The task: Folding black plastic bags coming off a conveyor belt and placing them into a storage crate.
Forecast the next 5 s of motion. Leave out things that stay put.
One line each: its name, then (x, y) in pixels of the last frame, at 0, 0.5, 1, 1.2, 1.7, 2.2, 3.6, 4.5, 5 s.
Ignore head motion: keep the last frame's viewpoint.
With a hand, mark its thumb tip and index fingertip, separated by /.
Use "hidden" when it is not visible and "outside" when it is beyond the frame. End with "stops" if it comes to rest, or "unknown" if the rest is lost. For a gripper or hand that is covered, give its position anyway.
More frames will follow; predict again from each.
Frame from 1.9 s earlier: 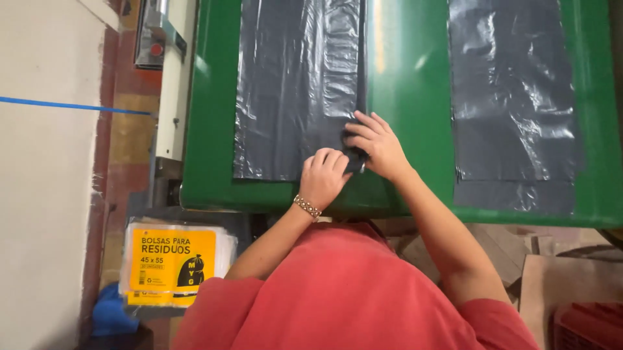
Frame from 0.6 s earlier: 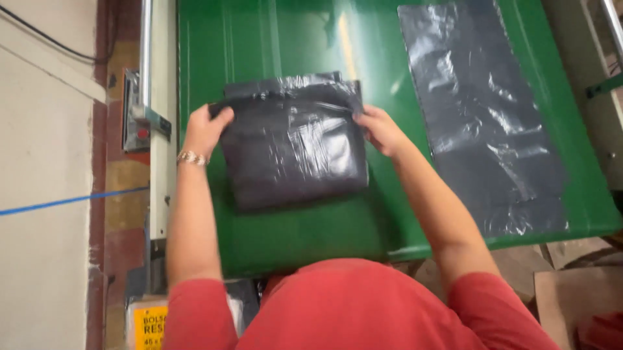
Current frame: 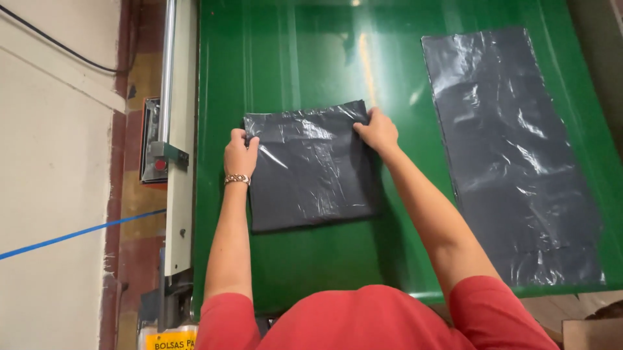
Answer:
black plastic bag stack: (311, 167) (312, 170) (308, 198) (306, 203) (313, 208) (307, 204) (334, 232) stops
black plastic bag stack: (511, 151) (511, 151) (511, 151) (511, 151) (511, 151) (511, 151) (491, 153) (477, 146) (482, 148)
left hand: (256, 139)/(247, 136) (308, 163)/(307, 158) (225, 179)/(259, 174) (240, 185)/(252, 177) (318, 208)/(311, 180) (262, 234)/(262, 228) (541, 273)/(580, 250) (545, 253)/(563, 243) (550, 249)/(558, 245)
right hand: (354, 126)/(368, 119) (348, 119)/(350, 112) (362, 216)/(359, 217) (363, 230)/(357, 227) (297, 217)/(311, 179) (323, 228)/(331, 195) (597, 275)/(612, 269) (566, 246)/(587, 238) (579, 259)/(598, 245)

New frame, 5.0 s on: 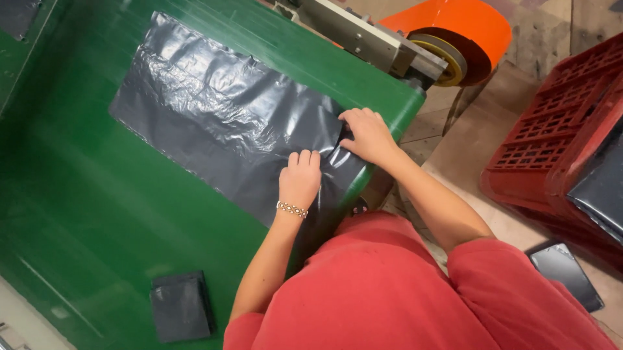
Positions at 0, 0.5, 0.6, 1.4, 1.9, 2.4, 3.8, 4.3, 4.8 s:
black plastic bag stack: (237, 119) (235, 126) (243, 128) (244, 134) (241, 140) (220, 135) (208, 130) (233, 153) (235, 155)
left hand: (314, 164)/(314, 157) (282, 154)/(284, 143) (292, 161)/(300, 151) (295, 151)/(268, 133) (280, 169)/(248, 154) (269, 221)/(262, 206) (192, 148)/(203, 139) (181, 185)/(184, 181) (249, 203)/(243, 200)
right hand: (343, 145)/(343, 121) (349, 151)/(351, 122) (349, 151)/(352, 122) (337, 153)/(355, 126) (331, 152)/(340, 127) (290, 117)/(286, 89) (186, 88)/(180, 73) (258, 104)/(255, 111) (261, 196)/(226, 187)

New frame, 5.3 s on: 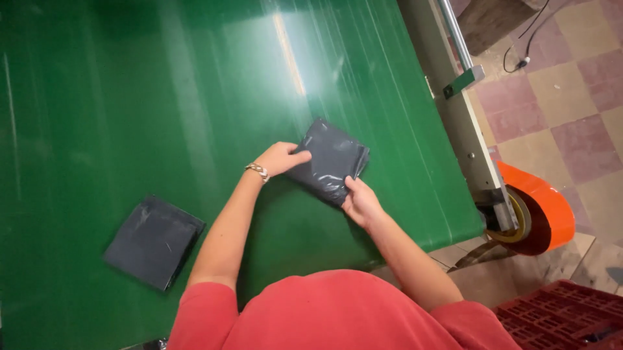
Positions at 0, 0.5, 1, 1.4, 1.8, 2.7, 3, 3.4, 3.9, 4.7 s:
black plastic bag stack: (154, 242) (154, 242) (154, 242) (178, 233) (168, 246) outside outside outside outside hidden
black plastic bag stack: (329, 161) (338, 166) (268, 211) (255, 240) (333, 302) outside outside stops
left hand: (312, 155)/(305, 159) (318, 155)/(307, 148) (196, 217)/(187, 216) (155, 220)/(143, 209) (150, 232)/(153, 225) outside outside outside outside (199, 319)/(170, 299)
right hand: (345, 175)/(340, 173) (345, 190)/(352, 177) (287, 212)/(290, 208) (272, 243)/(278, 242) (346, 323)/(354, 311) outside outside outside outside (231, 306)/(226, 286)

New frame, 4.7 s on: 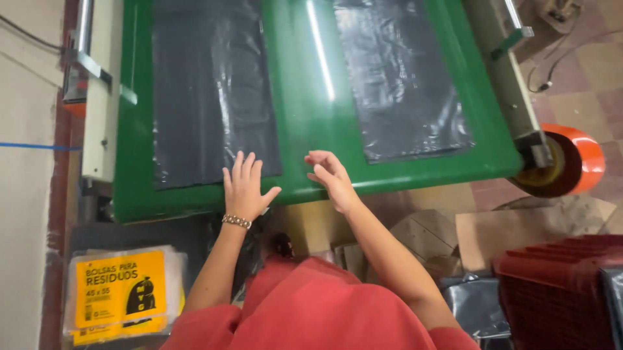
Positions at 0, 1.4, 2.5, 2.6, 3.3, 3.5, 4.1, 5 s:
black plastic bag stack: (214, 87) (223, 87) (233, 88) (231, 86) (222, 95) (227, 103) (234, 111) (253, 125)
left hand: (277, 189)/(259, 163) (178, 191)/(179, 185) (182, 67)/(170, 55) (198, 65)/(187, 53) (152, 88)/(183, 85) (170, 93)/(184, 95) (241, 119)/(222, 94) (226, 117)/(233, 128)
right hand: (315, 167)/(311, 154) (292, 168)/(288, 167) (265, 45)/(271, 24) (263, 48)/(271, 29) (273, 109)/(267, 107) (278, 118)/(272, 115) (232, 117)/(240, 86) (256, 156)/(248, 153)

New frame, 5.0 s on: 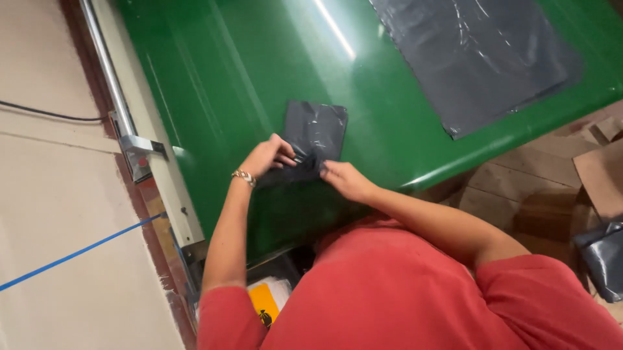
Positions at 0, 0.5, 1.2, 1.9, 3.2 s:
black plastic bag stack: (472, 44) (472, 44) (453, 12) (476, 33) (442, 63)
left hand: (284, 145)/(294, 152) (278, 141)/(271, 140) (519, 132)/(510, 93) (463, 138)/(465, 133) (437, 33)/(443, 40)
right hand: (326, 173)/(317, 172) (379, 137)/(374, 129) (539, 65)/(557, 61) (597, 57)/(582, 56) outside

